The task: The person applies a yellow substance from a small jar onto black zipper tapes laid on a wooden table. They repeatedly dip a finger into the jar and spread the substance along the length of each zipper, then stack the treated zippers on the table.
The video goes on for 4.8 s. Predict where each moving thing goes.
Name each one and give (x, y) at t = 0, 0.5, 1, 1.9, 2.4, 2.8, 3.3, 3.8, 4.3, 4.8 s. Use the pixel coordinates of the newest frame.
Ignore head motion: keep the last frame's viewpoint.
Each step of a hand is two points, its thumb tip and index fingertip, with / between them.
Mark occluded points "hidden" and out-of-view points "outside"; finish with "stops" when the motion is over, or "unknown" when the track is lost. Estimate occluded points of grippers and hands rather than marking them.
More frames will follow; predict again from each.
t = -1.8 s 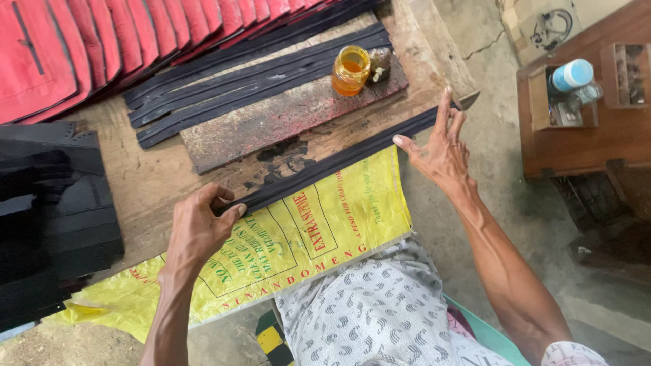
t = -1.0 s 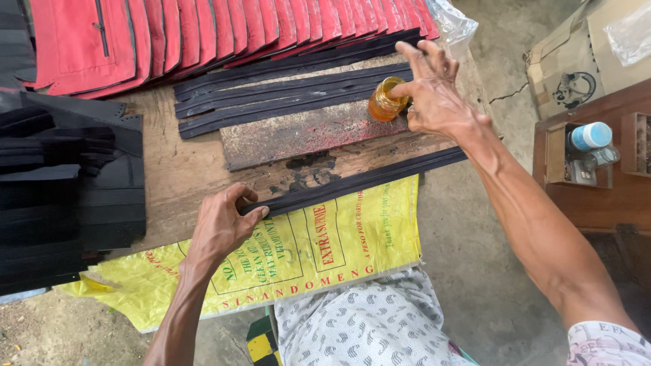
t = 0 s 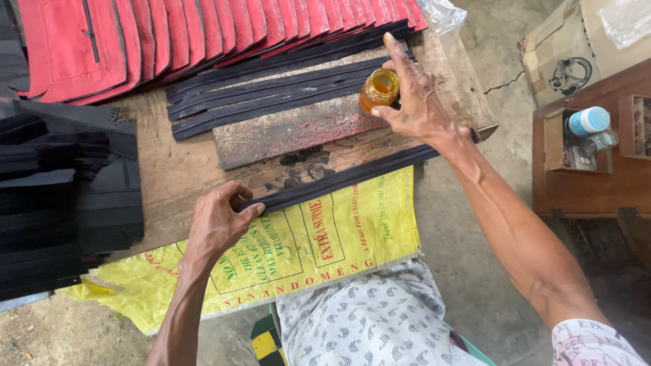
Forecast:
small glass jar of yellow glue: (379, 91) (394, 93) (384, 107) (411, 127) stops
right hand: (374, 112)/(391, 32) (392, 108)/(420, 31) (384, 122)/(402, 47) (406, 153)/(457, 88) (460, 181)/(479, 138) (453, 185)/(469, 140) (451, 185)/(468, 137) (423, 199)/(414, 161) (476, 178)/(473, 139) (469, 181)/(474, 138)

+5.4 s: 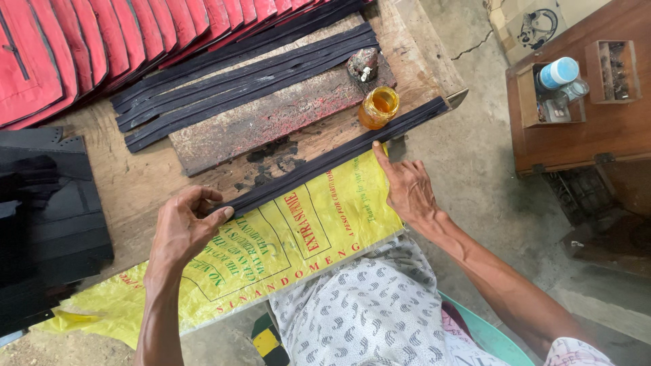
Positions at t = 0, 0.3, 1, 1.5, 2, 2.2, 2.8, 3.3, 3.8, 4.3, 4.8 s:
left hand: (228, 213)/(219, 199) (227, 210)/(222, 202) (224, 213)/(212, 202) (216, 176)/(167, 139) (209, 168)/(167, 146) (210, 168)/(171, 150) (194, 158)/(172, 147) (238, 222)/(218, 201) (227, 217)/(222, 210) (223, 213)/(220, 206) (218, 213)/(214, 202)
right hand: (396, 184)/(378, 144) (398, 178)/(376, 144) (418, 92)/(405, 60) (391, 89)/(391, 35) (385, 83)/(391, 38) (385, 81)/(394, 36) (406, 83)/(421, 17) (372, 120)/(391, 49) (404, 110)/(379, 99) (415, 101)/(387, 96) (519, 55)/(507, 52)

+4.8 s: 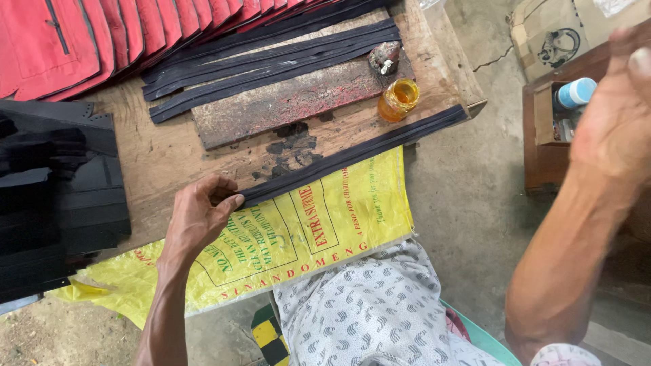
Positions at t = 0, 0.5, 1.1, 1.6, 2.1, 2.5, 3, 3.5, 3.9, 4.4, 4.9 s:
right hand: (558, 66)/(546, 62) (423, 183)/(428, 135) (406, 192)/(399, 147) (419, 178)/(405, 141) (456, 166)/(456, 122) (459, 160)/(453, 122) (466, 150)/(454, 130) (433, 120)/(407, 100) (445, 108)/(421, 95) (392, 183)/(389, 146) (365, 206)/(379, 154)

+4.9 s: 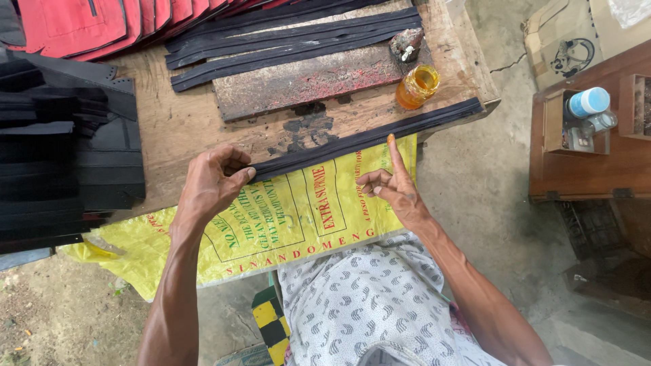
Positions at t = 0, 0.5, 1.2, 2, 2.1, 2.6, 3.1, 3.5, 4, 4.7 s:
right hand: (375, 189)/(393, 139) (361, 201)/(340, 156) (419, 183)/(414, 132) (421, 167)/(417, 128) (408, 171)/(403, 134) (368, 191)/(341, 155) (365, 192)/(335, 158) (384, 181)/(362, 146) (436, 161)/(421, 135) (453, 94)/(428, 83)

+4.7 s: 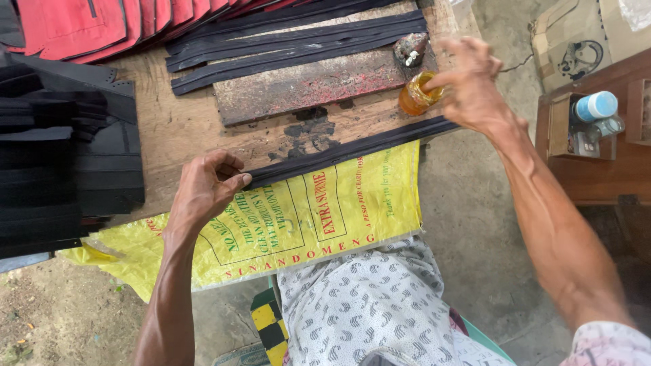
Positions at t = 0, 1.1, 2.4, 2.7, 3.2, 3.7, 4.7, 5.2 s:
right hand: (457, 101)/(431, 90) (326, 219)/(343, 160) (311, 214)/(269, 179) (305, 211)/(261, 181) (365, 198)/(335, 158) (382, 172)/(363, 157) (355, 210)/(363, 150) (327, 220)/(343, 158)

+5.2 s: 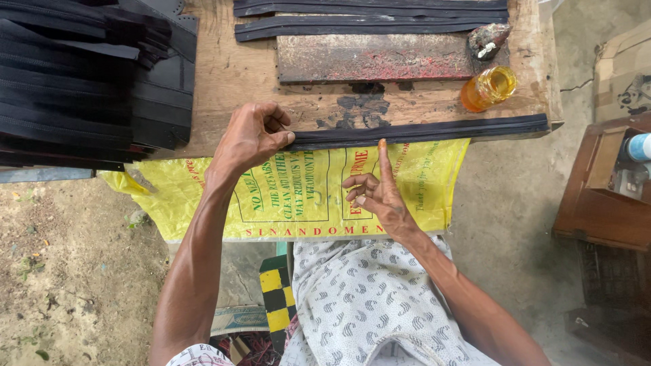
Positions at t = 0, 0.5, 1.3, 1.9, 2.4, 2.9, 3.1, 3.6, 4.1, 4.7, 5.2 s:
black zipper tape: (415, 132) (416, 132) (415, 132) (415, 133) (416, 133) (413, 134) (413, 133) (412, 134) (411, 132) (423, 124) (609, 44)
left hand: (289, 138)/(288, 123) (289, 138)/(288, 125) (290, 137)/(286, 124) (290, 138)/(287, 126) (289, 138)/(288, 125) (289, 138)/(286, 125) (289, 138)/(286, 125) (288, 138)/(286, 124) (287, 138)/(282, 124) (361, 108)/(374, 102) (633, 63)/outside
right hand: (356, 201)/(385, 144) (347, 197)/(368, 146) (327, 199)/(328, 147) (330, 196)/(303, 151) (380, 190)/(366, 145) (379, 187)/(361, 145) (423, 187)/(416, 143) (413, 184)/(418, 140) (438, 183)/(450, 135) (426, 111)/(454, 27) (606, 54)/(634, 20)

